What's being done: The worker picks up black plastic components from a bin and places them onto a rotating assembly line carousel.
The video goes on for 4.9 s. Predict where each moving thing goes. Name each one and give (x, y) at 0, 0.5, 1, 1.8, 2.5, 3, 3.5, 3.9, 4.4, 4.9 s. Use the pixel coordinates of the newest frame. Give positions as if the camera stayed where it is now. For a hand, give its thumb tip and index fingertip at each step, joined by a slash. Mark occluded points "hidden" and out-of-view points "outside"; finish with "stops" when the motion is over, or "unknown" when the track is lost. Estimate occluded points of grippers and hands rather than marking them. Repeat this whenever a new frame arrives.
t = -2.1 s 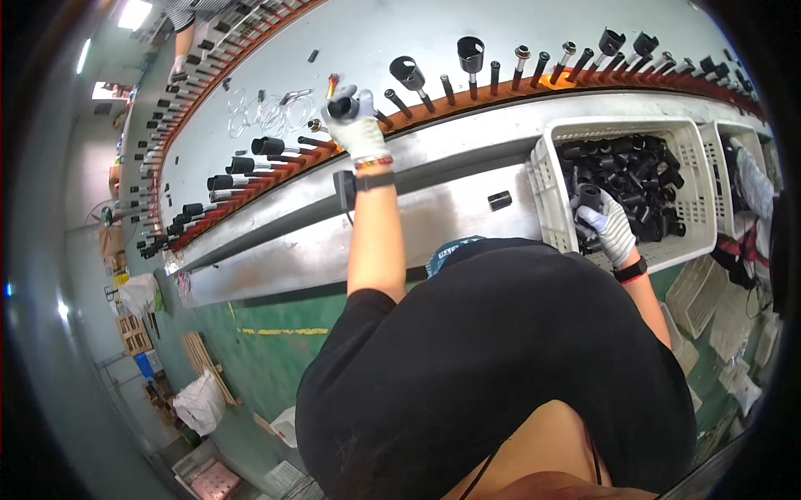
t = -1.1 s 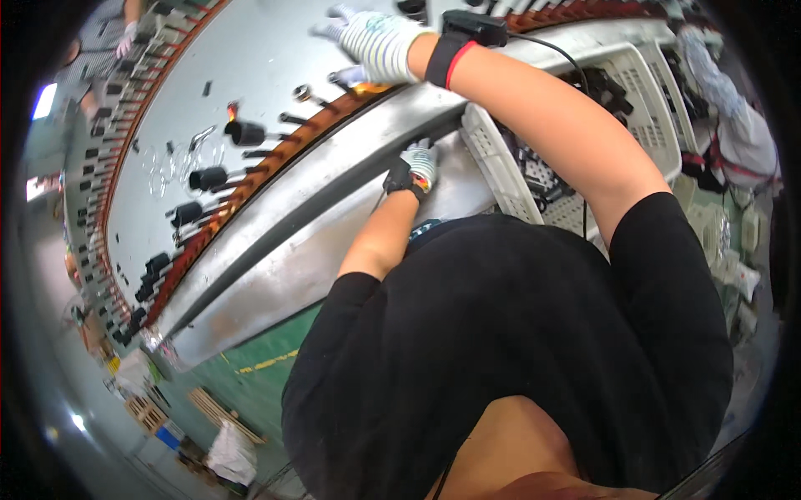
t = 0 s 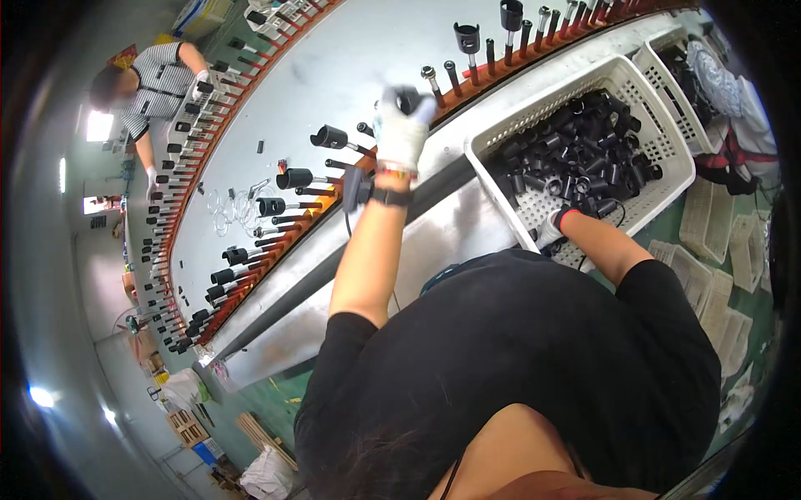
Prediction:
black plastic component: (405, 100) (367, 104) (250, 255) (250, 255) (250, 255) (250, 255) (250, 255) hidden hidden hidden
black plastic component: hidden hidden (507, 193) (370, 91) (357, 143) (326, 165) (286, 210) stops
black plastic component: hidden hidden (528, 176) (552, 163) (473, 50) (285, 219) stops
black plastic component: hidden hidden hidden hidden hidden hidden hidden hidden (543, 159) (515, 109)
black plastic component: hidden hidden hidden hidden hidden hidden hidden hidden (553, 186) (577, 201)
left hand: (430, 101)/(413, 94) (390, 113)/(373, 107) (477, 184)/(464, 148) (410, 68)/(388, 64) (378, 124)/(365, 125) (338, 167)/(318, 168) (390, 227)/(380, 218) (414, 229)/(412, 223) (538, 183)/(528, 152) (520, 123)/(507, 100)
right hand: (548, 236)/(543, 219) (541, 245)/(537, 230) (526, 184)/(507, 171) (555, 157)/(553, 143) (483, 38)/(484, 24) (504, 106)/(505, 97) (554, 215)/(552, 191) (570, 196)/(566, 185) (555, 176)/(532, 157) (570, 200)/(568, 182)

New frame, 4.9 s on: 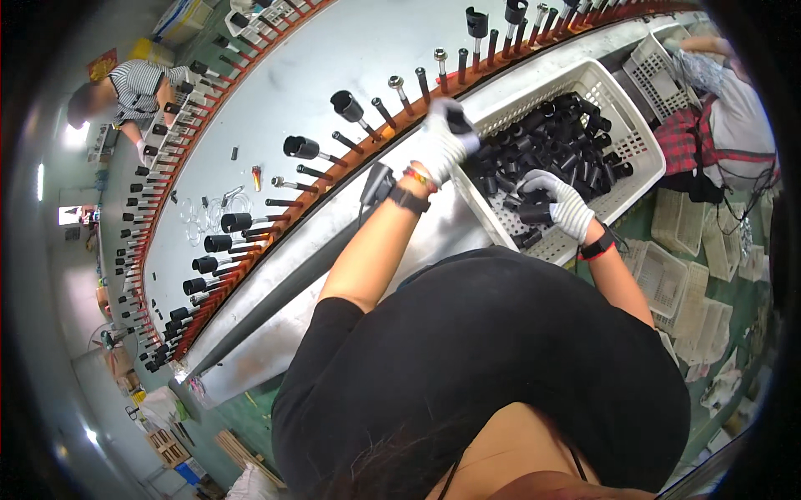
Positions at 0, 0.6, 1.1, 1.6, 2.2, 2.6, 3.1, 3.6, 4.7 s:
black plastic component: (458, 122) (375, 71) (299, 152) (299, 152) (299, 152) (299, 152) hidden hidden hidden
black plastic component: (536, 214) (527, 192) (515, 171) (427, 72) (416, 68) stops
black plastic component: hidden hidden hidden (559, 156) (520, 146) (504, 140) (417, 63) (393, 95) (208, 249)
black plastic component: hidden hidden hidden hidden hidden hidden (588, 143) (576, 55) hidden
left hand: (476, 133)/(462, 110) (394, 68)/(377, 65) (513, 189)/(523, 159) (453, 67)/(440, 63) (418, 115)/(380, 108) (523, 163)/(512, 131) (440, 56)/(425, 52) (413, 87)/(403, 88) (431, 216)/(429, 210)
right hand: (530, 213)/(528, 194) (521, 192)/(519, 173) (508, 171)/(504, 149) (551, 168)/(550, 153) (531, 172)/(524, 156) (541, 176)/(529, 156) (560, 157)/(566, 139) (560, 77)/(559, 67) (499, 21)/(499, 5)

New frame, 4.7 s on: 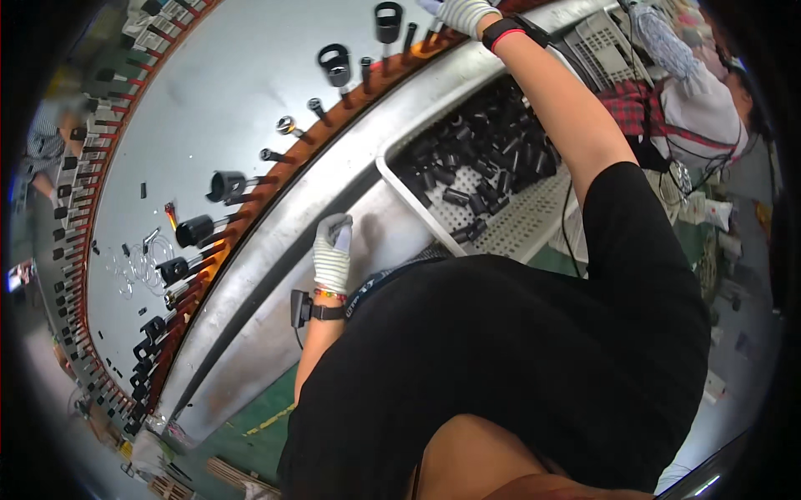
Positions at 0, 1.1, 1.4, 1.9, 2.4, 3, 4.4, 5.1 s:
black plastic component: hidden hidden hidden hidden hidden hidden (177, 176) (122, 373)
black plastic component: hidden hidden hidden hidden hidden hidden outside (149, 254)
left hand: (349, 226)/(345, 218) (324, 275)/(322, 269) (327, 277)/(324, 272) (322, 287)/(318, 282) (316, 285)/(311, 283) (356, 230)/(351, 216) (213, 149)/(196, 155) (227, 240)/(197, 243)
right hand: outside (420, 126)/(430, 126) (453, 128)/(449, 134) (436, 133)/(440, 137) (417, 115)/(434, 130) (421, 129)/(437, 124) outside (416, 160)/(417, 141)

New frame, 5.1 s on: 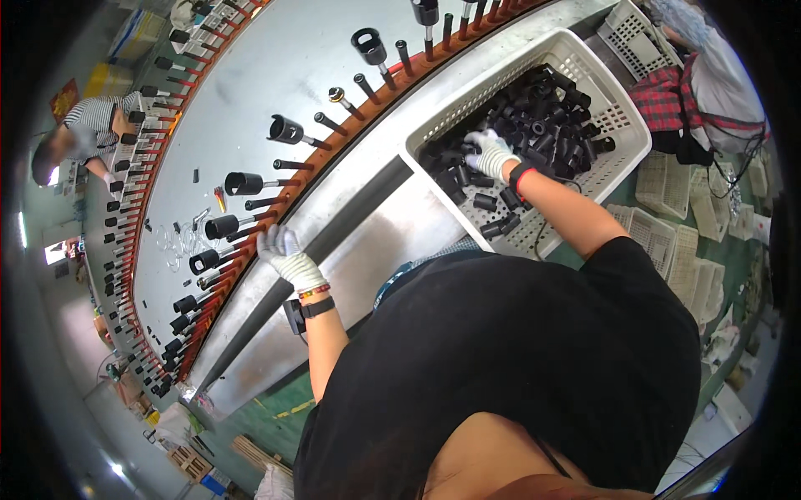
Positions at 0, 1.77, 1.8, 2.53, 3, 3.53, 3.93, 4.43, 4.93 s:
black plastic component: hidden (373, 123) (367, 113) (240, 201) (162, 283) stops
black plastic component: hidden hidden hidden (444, 150) (376, 136) (323, 54) (281, 91) (242, 169) (231, 218)
black plastic component: hidden hidden hidden hidden (478, 153) (523, 60) outside (377, 39) (334, 86)
left hand: (288, 232)/(259, 234) (379, 116)/(361, 104) (374, 106)/(355, 95) (308, 121)/(282, 103) (422, 129)/(396, 104) (358, 48)/(343, 47) (320, 81)/(309, 81) (275, 143)/(261, 147) (427, 222)/(413, 196)
right hand: (470, 159)/(471, 141) (467, 201)/(461, 195) (469, 202)/(464, 196) (445, 160)/(447, 149) (472, 165)/(477, 110) (513, 64)/(529, 41) outside (380, 46)/(365, 23) (410, 208)/(398, 191)

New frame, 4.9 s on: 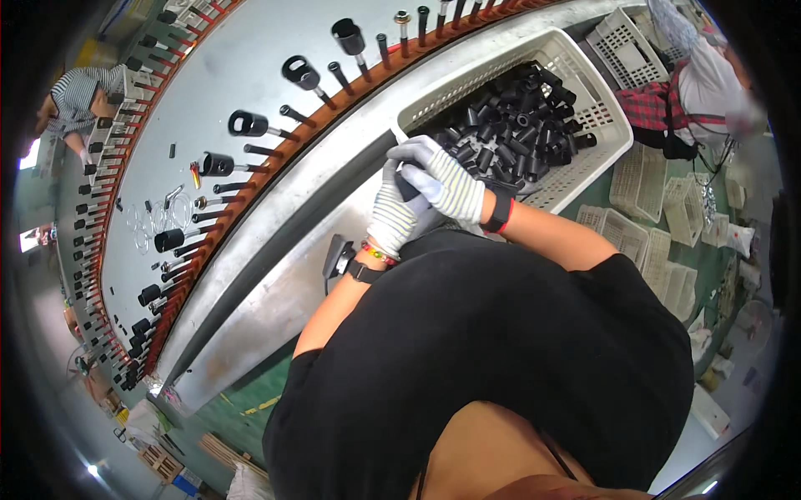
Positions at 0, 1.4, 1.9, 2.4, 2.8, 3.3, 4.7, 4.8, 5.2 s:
black plastic component: (408, 181) (407, 182) (339, 35) (300, 85) (300, 85) (300, 85) hidden hidden hidden
black plastic component: hidden hidden hidden hidden (604, 133) (579, 155) (167, 248) stops
black plastic component: hidden hidden hidden hidden hidden hidden (486, 311) (452, 287) (227, 118)
black plastic component: hidden hidden hidden hidden hidden hidden (472, 188) (515, 169) (494, 176)
left hand: (426, 184)/(412, 158) (438, 173)/(420, 164) (371, 24)/(345, 23) (275, 113)/(273, 100) (494, 169)/(483, 122) (497, 137)/(476, 110) (450, 201)/(440, 166) (436, 181)/(426, 151) (302, 63)/(287, 69)
right hand: (411, 166)/(399, 148) (518, 150)/(517, 137) (505, 168)/(507, 143) (508, 165)/(500, 149) (512, 153)/(513, 120) (583, 159)/(585, 119) (452, 216)/(449, 148) (471, 196)/(479, 132) (470, 201)/(483, 138)

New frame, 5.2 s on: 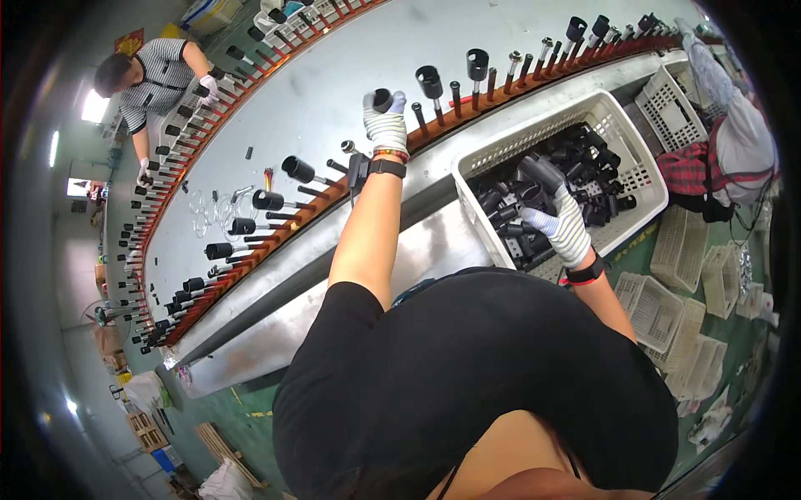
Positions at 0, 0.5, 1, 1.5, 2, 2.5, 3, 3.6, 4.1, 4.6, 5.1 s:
black plastic component: (382, 100) (321, 132) (321, 132) (321, 132) (321, 132) hidden hidden hidden hidden hidden hidden
black plastic component: (541, 171) (545, 152) (519, 109) (437, 53) (383, 81) (366, 127) (366, 127) (366, 127) (366, 127) hidden hidden
black plastic component: (534, 199) (526, 187) (527, 195) (577, 144) (507, 46) (465, 67) (420, 94) stops
left hand: (398, 94)/(385, 96) (386, 147)/(367, 147) (469, 104)/(470, 109) (435, 72)/(423, 64) (382, 99)/(367, 96) (359, 164)/(334, 160) (428, 226)/(425, 221) (468, 238)/(465, 233) (468, 252)/(464, 251) (489, 225)/(486, 221) (522, 197)/(512, 174)
right hand: (523, 212)/(535, 166) (519, 201)/(520, 153) (534, 206)/(522, 174) (572, 139)/(568, 128) (491, 41)/(495, 37) (502, 130)/(502, 128) (508, 213)/(504, 186) (506, 210)/(506, 187) (512, 215)/(511, 193) (515, 215)/(514, 201) (518, 196)/(514, 193)

